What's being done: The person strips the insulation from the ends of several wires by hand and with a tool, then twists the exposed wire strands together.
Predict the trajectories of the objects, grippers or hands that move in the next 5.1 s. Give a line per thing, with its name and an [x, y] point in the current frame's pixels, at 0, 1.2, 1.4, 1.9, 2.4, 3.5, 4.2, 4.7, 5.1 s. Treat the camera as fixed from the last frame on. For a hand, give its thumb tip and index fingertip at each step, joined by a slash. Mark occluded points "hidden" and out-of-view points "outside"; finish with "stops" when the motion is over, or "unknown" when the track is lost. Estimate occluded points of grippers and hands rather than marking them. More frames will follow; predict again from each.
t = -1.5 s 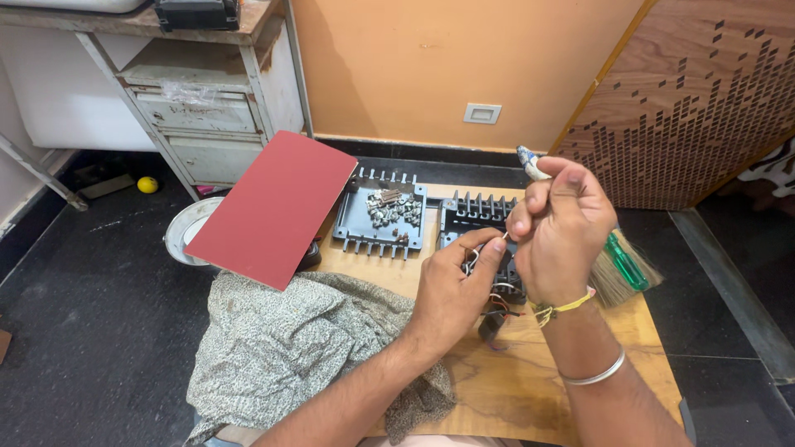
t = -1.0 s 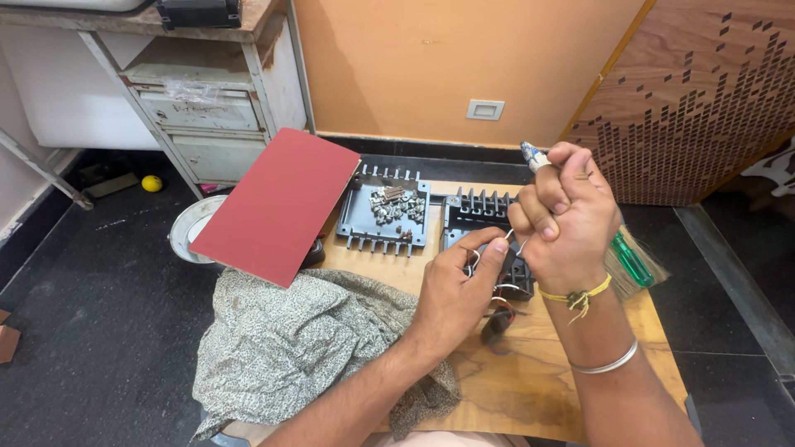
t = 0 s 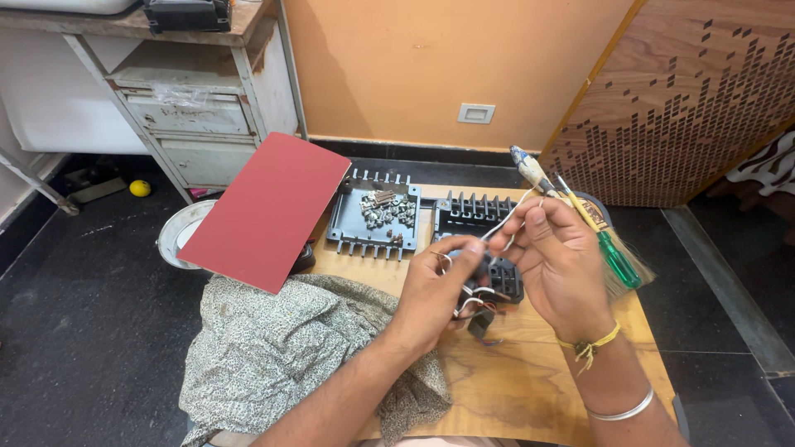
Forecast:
cluster of black ring coils with leads: [477, 268] [480, 246] [483, 246] [471, 247] [429, 238] [462, 267] [478, 274] [484, 276] [489, 281]
white insulated wire piece: [517, 209] [481, 233] [475, 265] [489, 277] [580, 253] [583, 285] stops
white insulated wire piece: hidden hidden hidden hidden hidden [467, 288] [481, 277] stops
left hand: [476, 247]/[487, 250] [481, 254]/[477, 229] [480, 252]/[477, 232] [478, 257]/[462, 243] [433, 230]/[420, 221] [451, 290]/[465, 244] [476, 293]/[473, 277] [482, 269]/[477, 262] [475, 259]/[475, 266]
right hand: [535, 212]/[520, 214] [585, 265]/[548, 283] [597, 261]/[562, 280] [585, 236]/[560, 256] [707, 256]/[676, 273] [600, 240]/[608, 222] [498, 295]/[503, 293] [503, 297]/[507, 293] [503, 279]/[498, 258]

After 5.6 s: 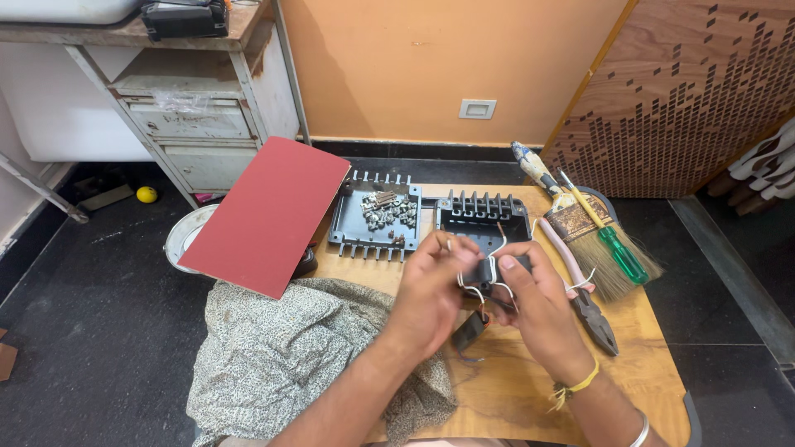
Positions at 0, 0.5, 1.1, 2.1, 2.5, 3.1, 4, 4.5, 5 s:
white insulated wire piece: [494, 271] [511, 268] [492, 275] [493, 278] [490, 266] [492, 259] [485, 261] [502, 266] [495, 268]
left hand: [466, 254]/[457, 256] [469, 291]/[479, 238] [479, 266]/[476, 270] [487, 267]/[488, 259] [487, 268]/[475, 249] [489, 272]/[476, 238] [478, 258]/[470, 239] [496, 261]/[492, 254] [487, 259]/[485, 250]
right hand: [505, 261]/[495, 261] [527, 256]/[513, 256] [523, 274]/[499, 262] [513, 257]/[519, 250] [504, 247]/[502, 232] [497, 234]/[496, 219] [501, 231]/[496, 215] [507, 222]/[508, 219] [501, 232]/[507, 228]

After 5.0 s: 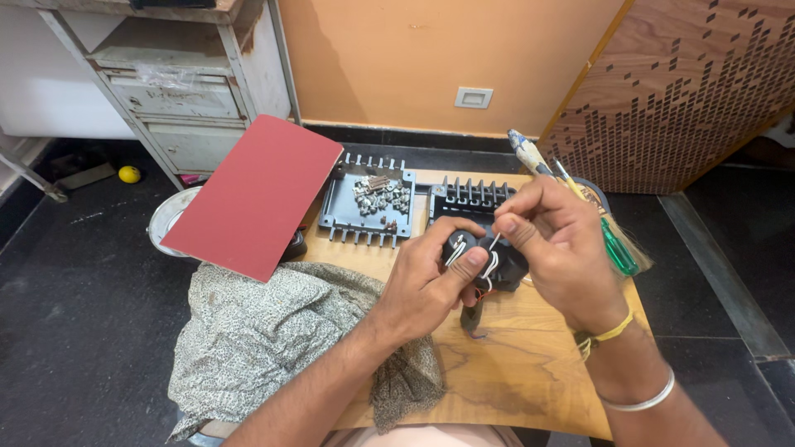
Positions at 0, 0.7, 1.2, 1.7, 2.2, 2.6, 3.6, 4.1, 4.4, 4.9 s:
cluster of black ring coils with leads: [484, 258] [476, 249] [470, 244] [464, 217] [459, 192] [467, 190] [462, 189] [448, 177] [460, 178] [446, 182]
white insulated wire piece: [492, 258] [480, 255] [475, 254] [469, 227] [465, 200] [475, 198] [478, 205] [472, 197] [491, 209] [454, 194]
left hand: [486, 249]/[483, 240] [473, 238]/[466, 226] [473, 236]/[464, 222] [462, 206]/[449, 197] [434, 189]/[442, 190] [474, 196]/[442, 173] [464, 200]/[434, 172] [449, 185]/[420, 160] [453, 190]/[432, 158] [416, 172]/[423, 178]
right hand: [500, 221]/[506, 218] [504, 227]/[495, 225] [487, 223]/[499, 224] [517, 202]/[526, 204] [462, 228]/[465, 218] [493, 204]/[495, 234] [506, 212]/[498, 246] [504, 215]/[469, 228] [528, 241]/[495, 260] [527, 254]/[515, 260]

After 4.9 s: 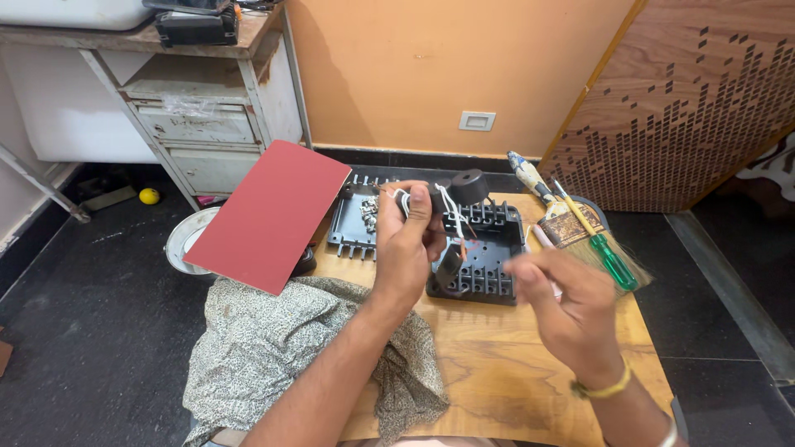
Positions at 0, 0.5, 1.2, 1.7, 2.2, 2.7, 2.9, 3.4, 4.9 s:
cluster of black ring coils with leads: [445, 199] [462, 213] [477, 231] [483, 236] [478, 221] [476, 224] [475, 224] [478, 233] [478, 245]
white insulated wire piece: [452, 210] [456, 216] [475, 235] [482, 238] [468, 228] [476, 246] [481, 255] [451, 256] [440, 270]
left hand: [417, 189]/[424, 195] [426, 199]/[443, 227] [452, 209]/[456, 222] [470, 223]/[457, 232] [458, 214]/[456, 220] [463, 231]/[450, 228] [464, 238]/[449, 234] [460, 241]/[470, 232] [459, 258]/[477, 254]
right hand: [520, 265]/[510, 271] [479, 247]/[481, 252] [485, 251]/[487, 284] [476, 260]/[470, 287] [486, 250]/[487, 248] [487, 247]/[484, 256] [488, 249]/[484, 260] [484, 260]/[483, 253] [488, 264]/[483, 267]

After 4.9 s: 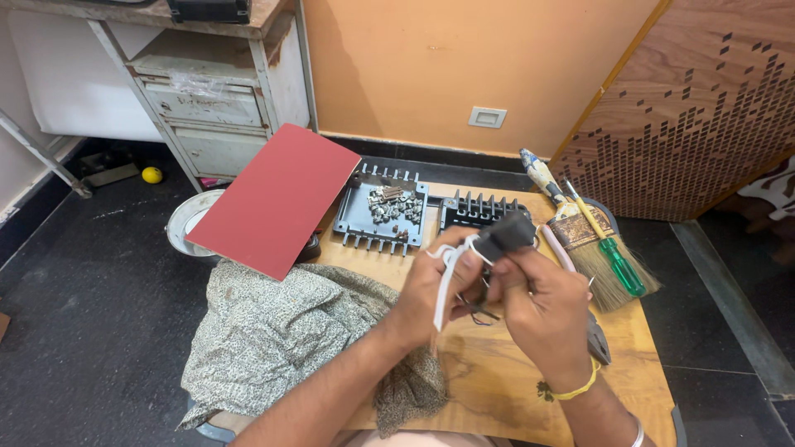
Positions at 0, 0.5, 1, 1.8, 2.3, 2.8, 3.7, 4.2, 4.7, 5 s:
cluster of black ring coils with leads: [492, 241] [476, 207] [495, 215] [491, 224] [486, 230] [481, 210] [467, 223] [471, 208] [470, 198] [467, 202]
white insulated wire piece: [451, 264] [459, 211] [471, 215] [503, 258] [504, 281] [507, 247] [480, 263] [486, 246] [483, 228] [479, 233]
left hand: [473, 253]/[491, 249] [454, 212]/[464, 238] [479, 224]/[490, 235] [489, 245]/[474, 209] [488, 251]/[484, 225] [480, 225]/[465, 196] [465, 241]/[469, 210] [464, 224]/[454, 193] [453, 193]/[458, 219] [447, 193]/[448, 224]
right hand: [501, 260]/[495, 263] [508, 245]/[496, 248] [501, 242]/[494, 248] [538, 251]/[538, 246] [499, 245]/[509, 251] [514, 242]/[515, 251] [492, 247]/[483, 239] [508, 240]/[510, 238] [525, 279]/[538, 271] [530, 278]/[539, 271]

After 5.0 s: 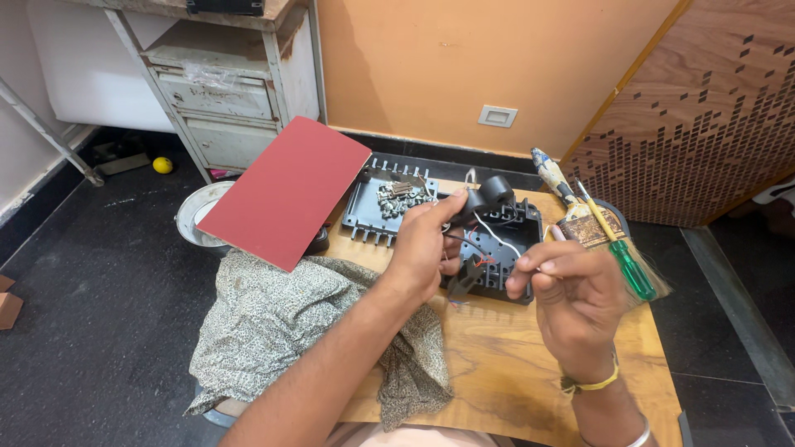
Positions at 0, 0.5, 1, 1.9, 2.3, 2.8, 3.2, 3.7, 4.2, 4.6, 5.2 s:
cluster of black ring coils with leads: [478, 200] [486, 207] [482, 198] [496, 230] [504, 253] [507, 229] [503, 219] [513, 246] [508, 252] [513, 258] [524, 265]
white insulated wire piece: [489, 231] [491, 248] [508, 268] [576, 227] hidden hidden hidden hidden hidden [617, 264] [617, 264]
left hand: [458, 190]/[458, 222] [489, 216]/[470, 200] [487, 207]/[471, 193] [497, 229]/[491, 232] [521, 266]/[511, 241] [519, 252]/[500, 213] [512, 233]/[505, 213] [512, 268]/[526, 256] [515, 271]/[528, 256] [520, 280]/[524, 256] [527, 287]/[530, 266]
right hand: [540, 278]/[549, 271] [577, 231]/[571, 220] [577, 196]/[574, 197] [554, 256]/[562, 253] [535, 284]/[556, 250] [550, 238]/[544, 239] [556, 235]/[539, 233] [575, 242]/[555, 253] [568, 253]/[548, 264] [553, 262]/[543, 271] [576, 269]/[553, 285]

